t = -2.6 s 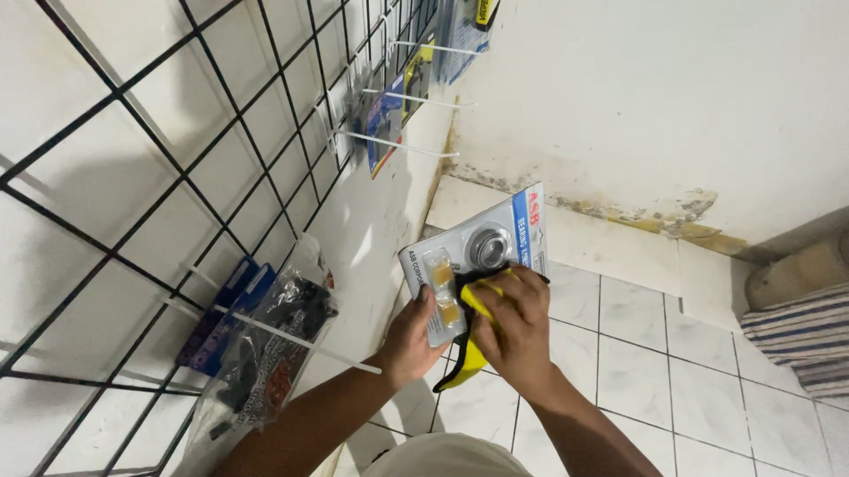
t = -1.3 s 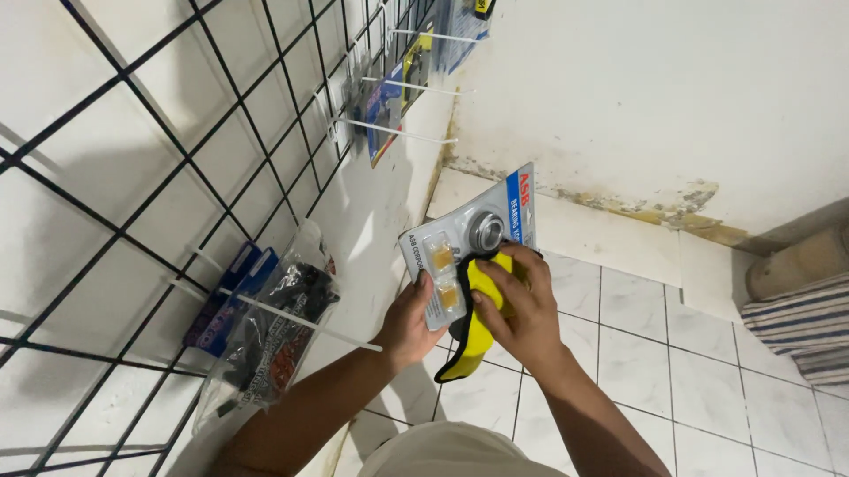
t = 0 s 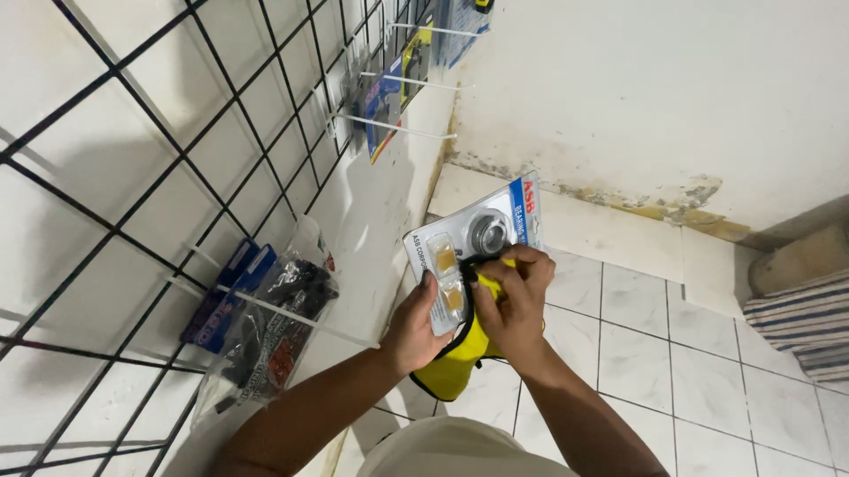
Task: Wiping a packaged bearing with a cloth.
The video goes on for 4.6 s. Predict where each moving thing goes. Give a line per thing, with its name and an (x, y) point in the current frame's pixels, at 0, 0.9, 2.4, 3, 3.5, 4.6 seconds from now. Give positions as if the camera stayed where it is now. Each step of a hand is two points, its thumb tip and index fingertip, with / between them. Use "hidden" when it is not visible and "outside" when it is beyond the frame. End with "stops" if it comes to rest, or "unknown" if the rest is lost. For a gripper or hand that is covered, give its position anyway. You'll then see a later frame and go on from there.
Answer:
ASB bearing blister pack: (476, 250) (475, 247) (465, 248) (458, 237) stops
yellow and black cloth: (472, 326) (476, 323) (483, 328) (492, 290) (478, 303) (471, 304)
left hand: (428, 275)/(454, 263) (426, 266)/(450, 261) (415, 264)/(438, 253) (405, 242)/(425, 243) (406, 266)/(433, 255) (415, 265)/(433, 258)
right hand: (472, 279)/(477, 272) (468, 274)/(480, 267) (493, 267)/(502, 260) (483, 296)/(472, 291) (478, 296)/(484, 260) (477, 297)/(503, 249)

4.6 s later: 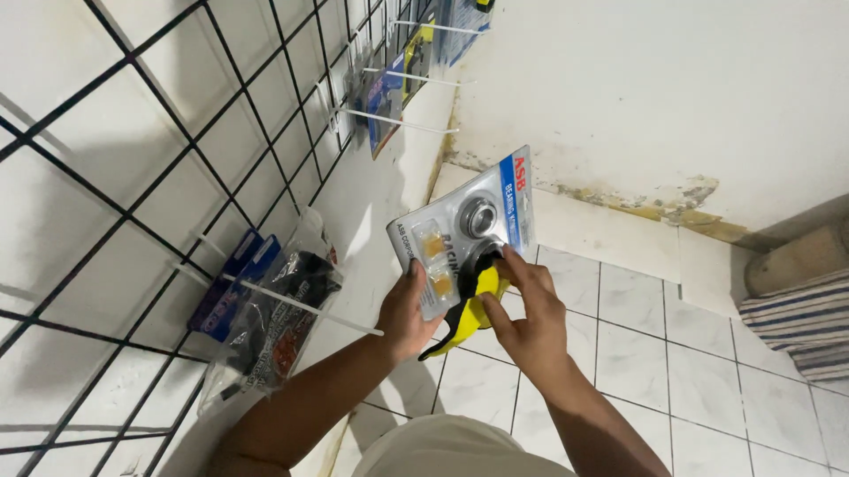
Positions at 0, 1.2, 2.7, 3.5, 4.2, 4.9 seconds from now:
ASB bearing blister pack: (467, 236) (470, 240) (476, 244) (469, 240) (488, 259) (494, 264)
yellow and black cloth: (475, 302) (484, 291) (486, 294) (484, 292) (506, 290) (506, 292)
left hand: (419, 264)/(436, 258) (405, 256)/(438, 250) (417, 252)/(447, 254) (409, 253)/(435, 248) (427, 271)/(465, 264) (431, 273)/(467, 270)
right hand: (481, 295)/(507, 248) (452, 335)/(474, 270) (479, 280)/(509, 221) (478, 300)/(496, 235) (487, 272)/(496, 206) (476, 269)/(474, 221)

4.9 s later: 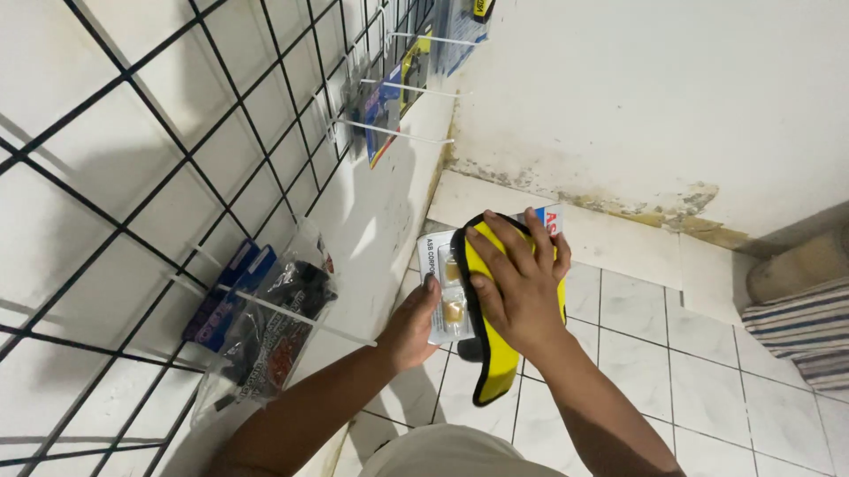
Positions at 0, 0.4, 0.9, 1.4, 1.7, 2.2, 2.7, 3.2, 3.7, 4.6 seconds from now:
ASB bearing blister pack: (491, 272) (491, 275) (488, 276) (471, 257) (484, 265) (482, 262) (490, 276) (472, 255) stops
yellow and black cloth: (501, 299) (505, 303) (507, 300) (492, 312) (493, 294) (512, 307) (511, 311) (486, 301) (483, 332) (472, 331)
left hand: (428, 281)/(464, 277) (430, 283)/(465, 277) (431, 289)/(462, 285) (410, 270)/(433, 267) (415, 274)/(449, 267) (415, 270)/(457, 258) (424, 275)/(446, 303) (416, 242)/(422, 249) (413, 265)/(444, 253) (435, 288)/(433, 264)
right hand: (472, 277)/(470, 229) (484, 272)/(476, 231) (497, 270)/(503, 220) (483, 312)/(503, 256) (477, 298)/(494, 242) (453, 325)/(451, 273) (434, 317)/(466, 235) (444, 338)/(450, 295) (470, 294)/(458, 261) (443, 310)/(454, 252)

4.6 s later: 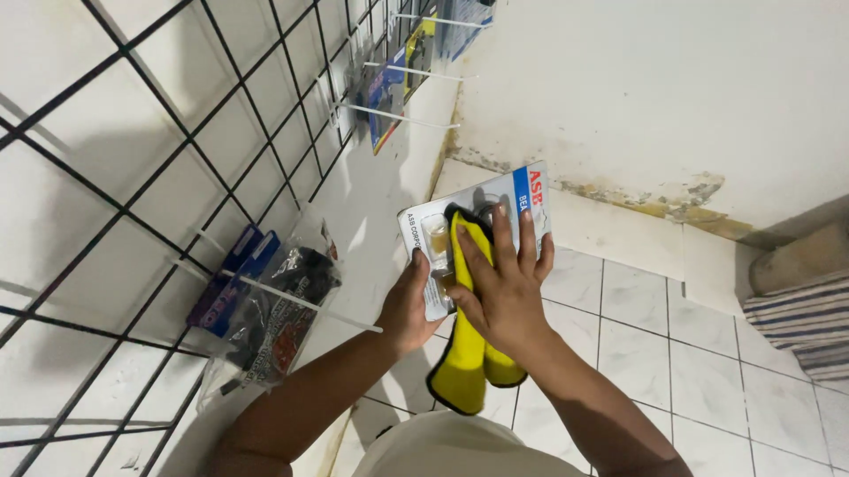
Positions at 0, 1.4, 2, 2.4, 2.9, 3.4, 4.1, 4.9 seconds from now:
ASB bearing blister pack: (479, 240) (465, 240) (469, 243) (456, 238) (457, 225) (460, 237) (457, 241) (455, 222)
yellow and black cloth: (474, 313) (476, 297) (461, 299) (450, 289) (458, 290) (475, 312) (496, 301) (481, 328)
left hand: (436, 271)/(433, 247) (422, 267)/(455, 257) (410, 251)/(440, 249) (439, 296)/(419, 257) (396, 244)/(427, 231) (401, 258)/(436, 247) (396, 254)/(436, 242) (422, 256)/(444, 226)
right hand: (444, 292)/(455, 233) (468, 259)/(496, 209) (457, 271)/(479, 233) (451, 269)/(466, 229) (469, 288)/(472, 251) (482, 292)/(486, 265) (517, 266)/(525, 220) (493, 281)/(496, 255)

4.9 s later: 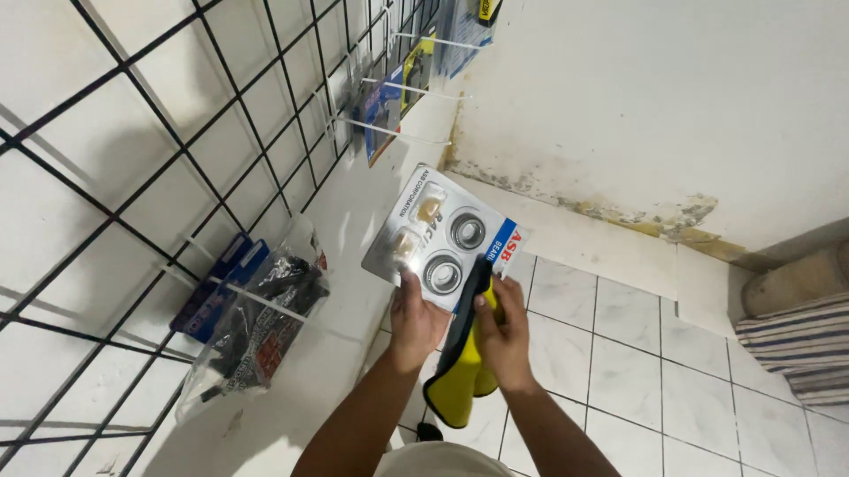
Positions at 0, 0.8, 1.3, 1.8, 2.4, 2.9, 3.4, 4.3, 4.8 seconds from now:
yellow and black cloth: (466, 347) (463, 330) (464, 307) (483, 305) (451, 329) (441, 327) (459, 328) (459, 326) (458, 319)
left hand: (408, 273)/(431, 244) (396, 270)/(418, 249) (400, 261)/(447, 236) (400, 263)/(443, 238) (392, 270)/(438, 258) (385, 267)/(435, 257) (372, 268)/(433, 253) (389, 271)/(430, 250) (390, 271)/(430, 252)
right hand: (479, 300)/(482, 274) (469, 287)/(460, 266) (478, 282)/(474, 257) (474, 309)/(481, 274) (419, 361)/(421, 317) (411, 369)/(419, 313) (454, 335)/(450, 300) (442, 350)/(437, 317) (442, 350)/(436, 316)

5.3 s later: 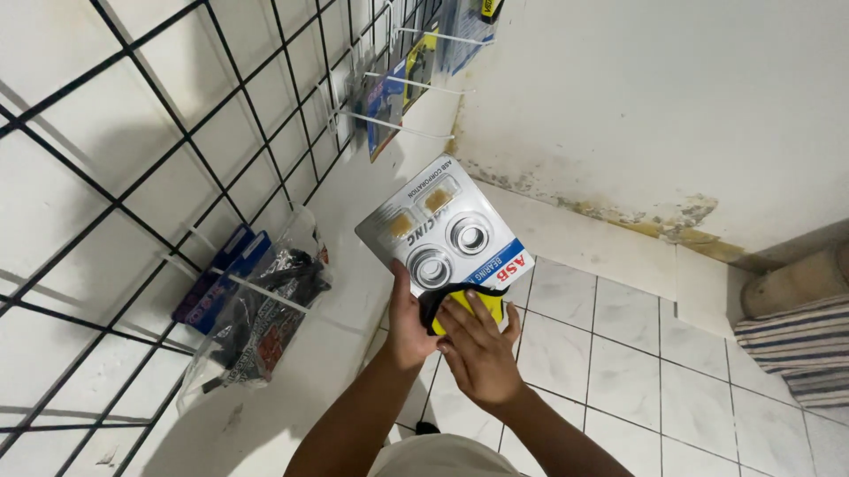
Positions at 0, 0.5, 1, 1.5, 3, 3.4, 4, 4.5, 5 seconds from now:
ASB bearing blister pack: (446, 241) (444, 243) (448, 254) (444, 245) (443, 247) (446, 260) (441, 244) (445, 244) (457, 250)
yellow and black cloth: (463, 313) (462, 316) (483, 302) (456, 330) (463, 323) (506, 299) (455, 336) stops
left hand: (388, 259)/(436, 255) (392, 273)/(433, 252) (399, 279)/(441, 260) (392, 275)/(426, 258) (391, 278)/(431, 262) (399, 280)/(437, 261) (391, 270)/(432, 253) (391, 271)/(429, 250) (397, 274)/(439, 254)
right hand: (443, 342)/(440, 309) (438, 349)/(437, 315) (452, 340)/(464, 288) (433, 368)/(429, 335) (437, 359)/(434, 328) (499, 307)/(499, 271) (455, 353)/(446, 322) (445, 364)/(437, 330) (441, 359)/(433, 325)

